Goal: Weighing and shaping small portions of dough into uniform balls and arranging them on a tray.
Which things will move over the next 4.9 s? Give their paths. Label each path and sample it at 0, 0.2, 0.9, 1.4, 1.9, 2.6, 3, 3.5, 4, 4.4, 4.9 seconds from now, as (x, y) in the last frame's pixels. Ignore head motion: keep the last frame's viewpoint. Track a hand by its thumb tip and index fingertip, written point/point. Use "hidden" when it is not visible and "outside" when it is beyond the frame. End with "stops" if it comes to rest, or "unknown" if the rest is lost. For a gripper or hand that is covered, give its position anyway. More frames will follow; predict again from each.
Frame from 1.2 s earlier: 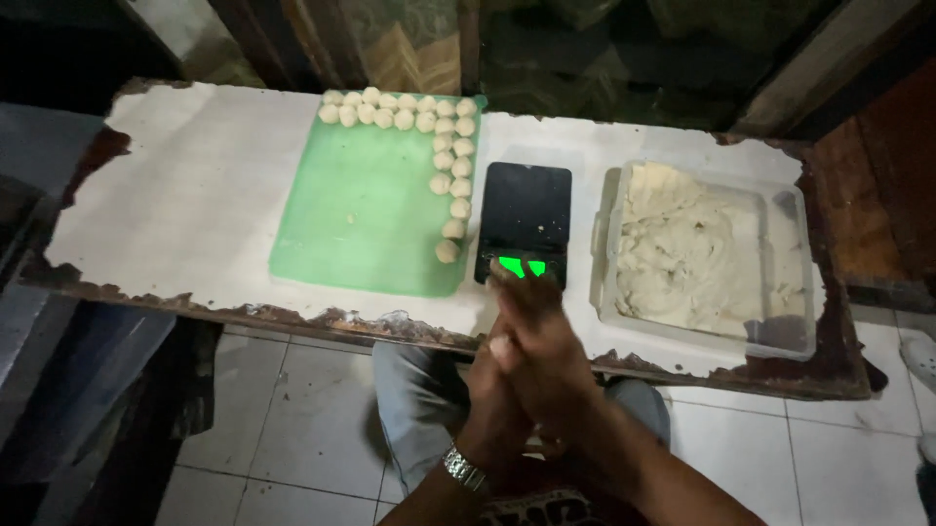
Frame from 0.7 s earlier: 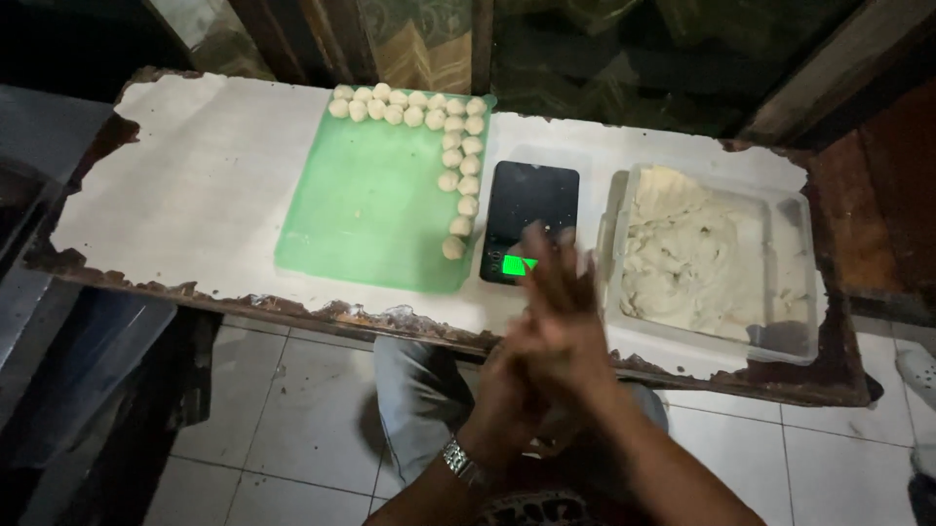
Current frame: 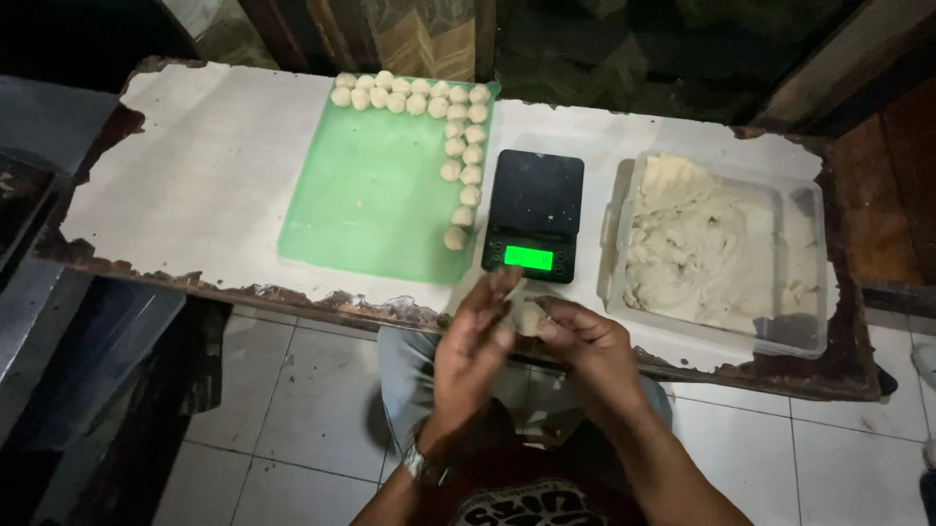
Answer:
small round dough ball: (528, 317) (523, 325) (514, 327) (495, 322) (385, 243) (327, 110) (330, 112) (329, 109) (347, 101) stops
left hand: (510, 324)/(504, 269) (535, 346)/(525, 304) (527, 347)/(500, 298) (504, 332)/(502, 308) (393, 242)/(381, 222) (328, 119)/(324, 103) (343, 119)/(332, 103) (335, 120)/(323, 97) (434, 205)/(447, 213) (671, 316)/(674, 300) (657, 301)/(666, 301)
right hand: (540, 328)/(537, 309) (541, 325)/(526, 308) (537, 328)/(523, 316) (551, 326)/(535, 316) (656, 301)/(671, 285) (664, 308)/(667, 292) (662, 302)/(658, 289) (673, 302)/(674, 292) (786, 288)/(797, 292) (684, 282)/(710, 243) (672, 274)/(677, 250)

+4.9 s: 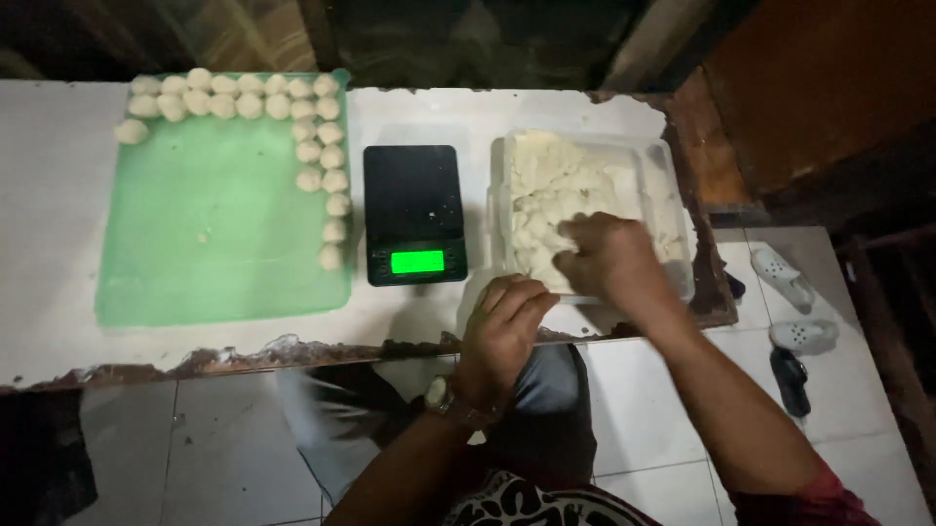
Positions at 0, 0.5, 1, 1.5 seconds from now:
rough lump of dough: hidden (595, 252) (679, 237) (578, 269)
left hand: (551, 298)/(560, 297) (551, 300)/(557, 297) (579, 309)/(569, 271) (580, 313)/(575, 247)
right hand: (561, 259)/(561, 234) (593, 257)/(610, 228) (680, 240)/(685, 215) (600, 294)/(580, 260)

